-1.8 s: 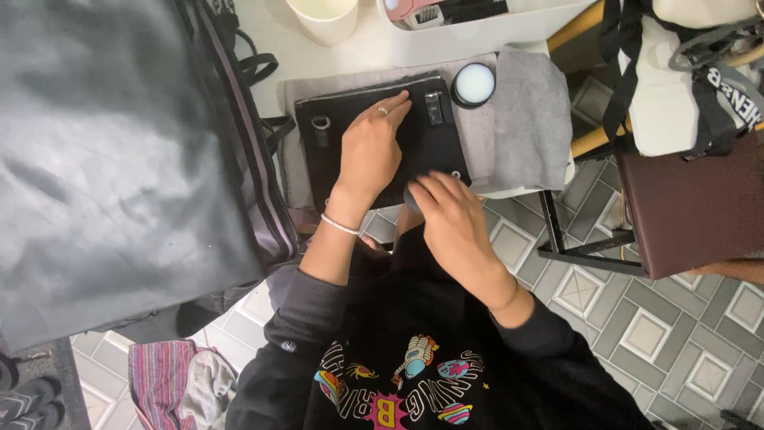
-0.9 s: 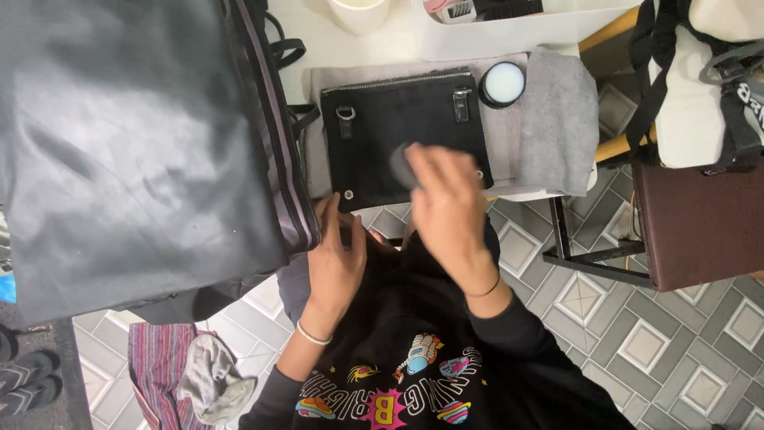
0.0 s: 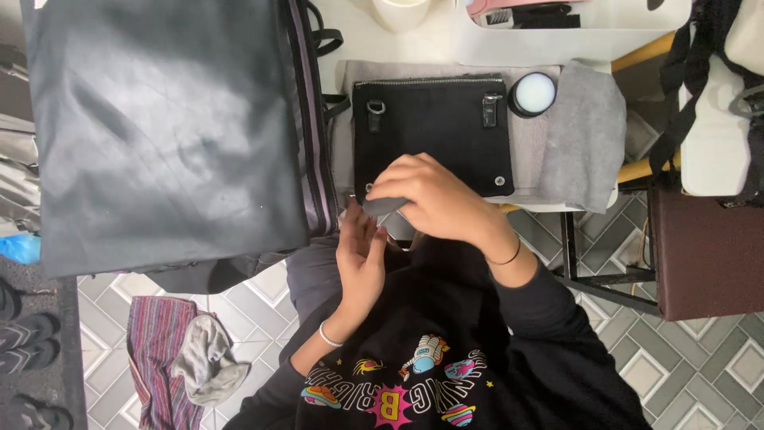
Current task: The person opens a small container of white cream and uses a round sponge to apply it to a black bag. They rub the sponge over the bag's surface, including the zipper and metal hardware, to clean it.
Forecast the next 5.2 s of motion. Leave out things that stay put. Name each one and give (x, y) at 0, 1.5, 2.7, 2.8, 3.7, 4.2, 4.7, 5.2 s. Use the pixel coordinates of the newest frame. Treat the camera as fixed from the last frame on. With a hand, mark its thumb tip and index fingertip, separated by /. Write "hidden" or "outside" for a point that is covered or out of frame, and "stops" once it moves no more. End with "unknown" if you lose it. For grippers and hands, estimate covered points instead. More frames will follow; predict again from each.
round dark gray sponge: (387, 204) (478, 201) (492, 179) (488, 168) (447, 136) (522, 149) (498, 125) (502, 128)
left hand: (377, 232)/(353, 202) (378, 206)/(384, 198) (381, 201)/(389, 224) (379, 199)/(387, 221) (398, 213)/(412, 250) (486, 110)/(496, 98) (491, 86)/(487, 98) (489, 86)/(494, 85)
right hand: (404, 201)/(372, 202) (487, 209)/(468, 191) (503, 187)/(484, 171) (498, 179)/(482, 154) (454, 140)/(437, 124) (536, 153)/(518, 136) (508, 134)/(488, 115) (511, 136)/(494, 114)

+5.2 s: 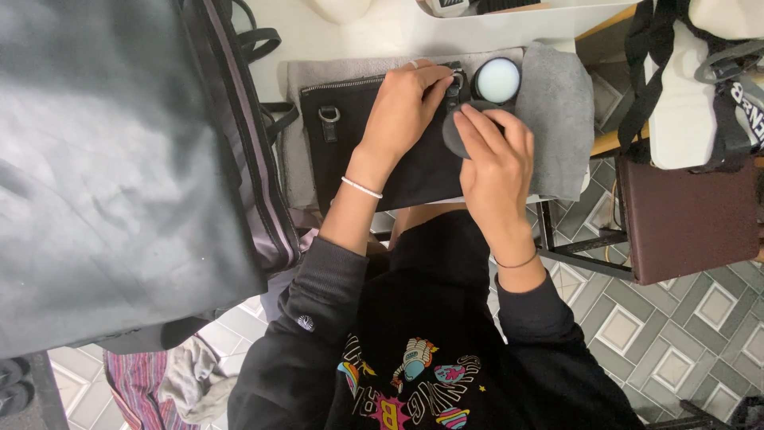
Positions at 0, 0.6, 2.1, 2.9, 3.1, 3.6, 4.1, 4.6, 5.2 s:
round dark gray sponge: (467, 129) (535, 104) (536, 90) (458, 120) (463, 137) (467, 127) (465, 113) (459, 106) (461, 129)
left hand: (448, 81)/(454, 78) (446, 80)/(451, 80) (501, 106)/(481, 63) (449, 78)/(458, 71) (449, 75)/(457, 67) (449, 75)/(458, 68) (447, 72)/(456, 70) (448, 72)/(454, 78) (446, 75)/(454, 69)
right hand: (477, 137)/(457, 115) (533, 102)/(531, 79) (549, 105)/(525, 73) (463, 124)/(447, 111) (475, 140)/(452, 128) (480, 132)/(454, 115) (475, 115)/(452, 100) (460, 112)/(443, 99) (481, 140)/(447, 121)

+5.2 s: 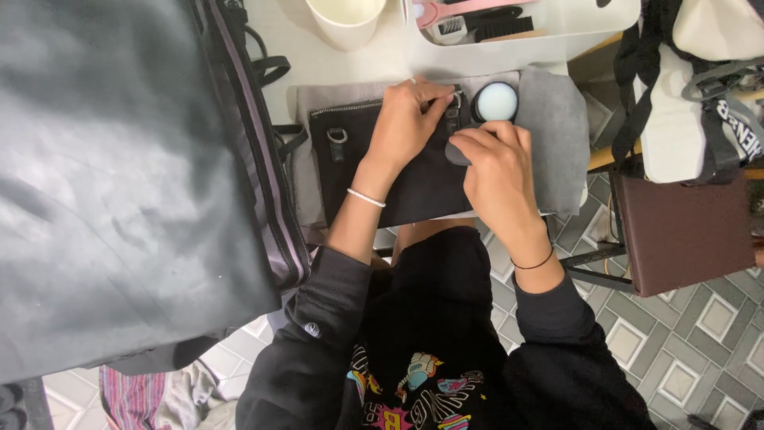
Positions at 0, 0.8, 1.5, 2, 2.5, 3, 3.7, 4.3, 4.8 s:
round dark gray sponge: (464, 148) (478, 141) (471, 129) (464, 138) (462, 140) (468, 155) (497, 145) (479, 110) (457, 118)
left hand: (449, 98)/(456, 92) (450, 97)/(456, 89) (450, 98)/(459, 90) (450, 97)/(456, 91) (448, 97)/(455, 88) (452, 97)/(461, 89) (457, 105)/(463, 94) (453, 152)/(457, 134) (454, 154)/(453, 146)
right hand: (484, 158)/(451, 141) (490, 153)/(468, 126) (483, 140)/(461, 113) (476, 145)/(453, 127) (461, 142)/(448, 134) (464, 155)/(454, 147) (503, 160)/(493, 134) (493, 118)/(472, 103) (461, 122)/(454, 124)

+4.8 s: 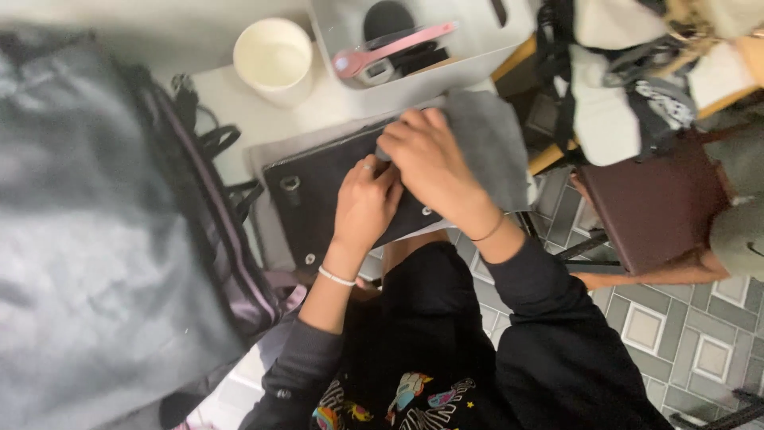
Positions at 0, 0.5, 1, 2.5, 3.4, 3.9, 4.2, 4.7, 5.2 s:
round dark gray sponge: (389, 148) (406, 147) (394, 148) (399, 135) (401, 151) (458, 110) (478, 113) (499, 114) (491, 133)
left hand: (398, 179)/(397, 172) (400, 179)/(397, 174) (401, 178)/(398, 174) (398, 179)/(399, 167) (395, 176)/(398, 166) (395, 177)/(397, 159) (400, 179)/(393, 152) (442, 151)/(411, 105) (441, 154)/(420, 101)
right hand: (393, 151)/(388, 154) (400, 148)/(405, 160) (392, 146)/(401, 159) (408, 136)/(399, 140) (423, 142)/(411, 154) (454, 110)/(449, 97) (473, 107)/(471, 89) (493, 113)/(500, 91) (483, 135)/(500, 107)

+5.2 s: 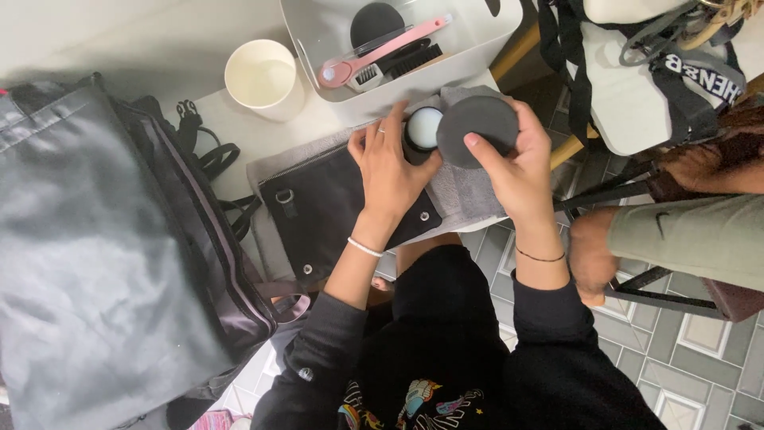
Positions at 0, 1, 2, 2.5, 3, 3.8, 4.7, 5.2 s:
black leather pouch bag: (346, 205) (346, 205) (346, 205) (346, 205) (346, 205) (351, 205) (336, 240) (341, 247)
round dark gray sponge: (477, 133) (454, 184) (493, 176) (508, 179) (500, 185) (470, 185) (385, 217) (400, 214)
small black jar of white cream: (424, 130) (411, 179) (418, 163) (425, 135) (414, 134) stops
left hand: (434, 155)/(405, 103) (424, 198)/(397, 154) (431, 181)/(404, 140) (434, 160)/(409, 118) (381, 176)/(357, 127) (360, 165)/(356, 160) (334, 216)/(325, 194) (343, 221)/(331, 192)
right hand: (469, 135)/(486, 104) (455, 176)/(440, 170) (483, 180)/(501, 153) (507, 179)/(520, 160) (499, 186)/(511, 165) (465, 181)/(479, 160) (371, 221)/(353, 225) (377, 224)/(365, 224)

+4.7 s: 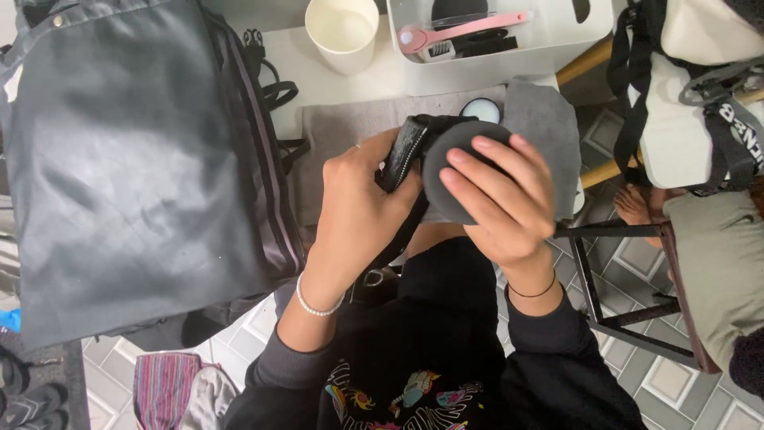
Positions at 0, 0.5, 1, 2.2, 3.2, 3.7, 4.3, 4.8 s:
black leather pouch bag: (406, 189) (411, 195) (417, 192) (426, 196) stops
round dark gray sponge: (473, 171) (486, 173) (495, 172) (497, 171) (490, 172) (504, 162) (506, 168) (499, 169)
left hand: (409, 165)/(407, 142) (419, 171)/(413, 140) (428, 170)/(420, 133) (439, 176)/(431, 138) (425, 179)/(434, 171) (427, 177)/(419, 181) (428, 177)/(418, 185) (426, 177)/(414, 185)
right hand: (459, 171)/(437, 173) (462, 177)/(446, 176) (478, 176)/(457, 175) (495, 181)/(461, 173) (475, 173)/(451, 175) (457, 166)/(468, 157) (477, 185)/(472, 177) (469, 180)/(461, 177)

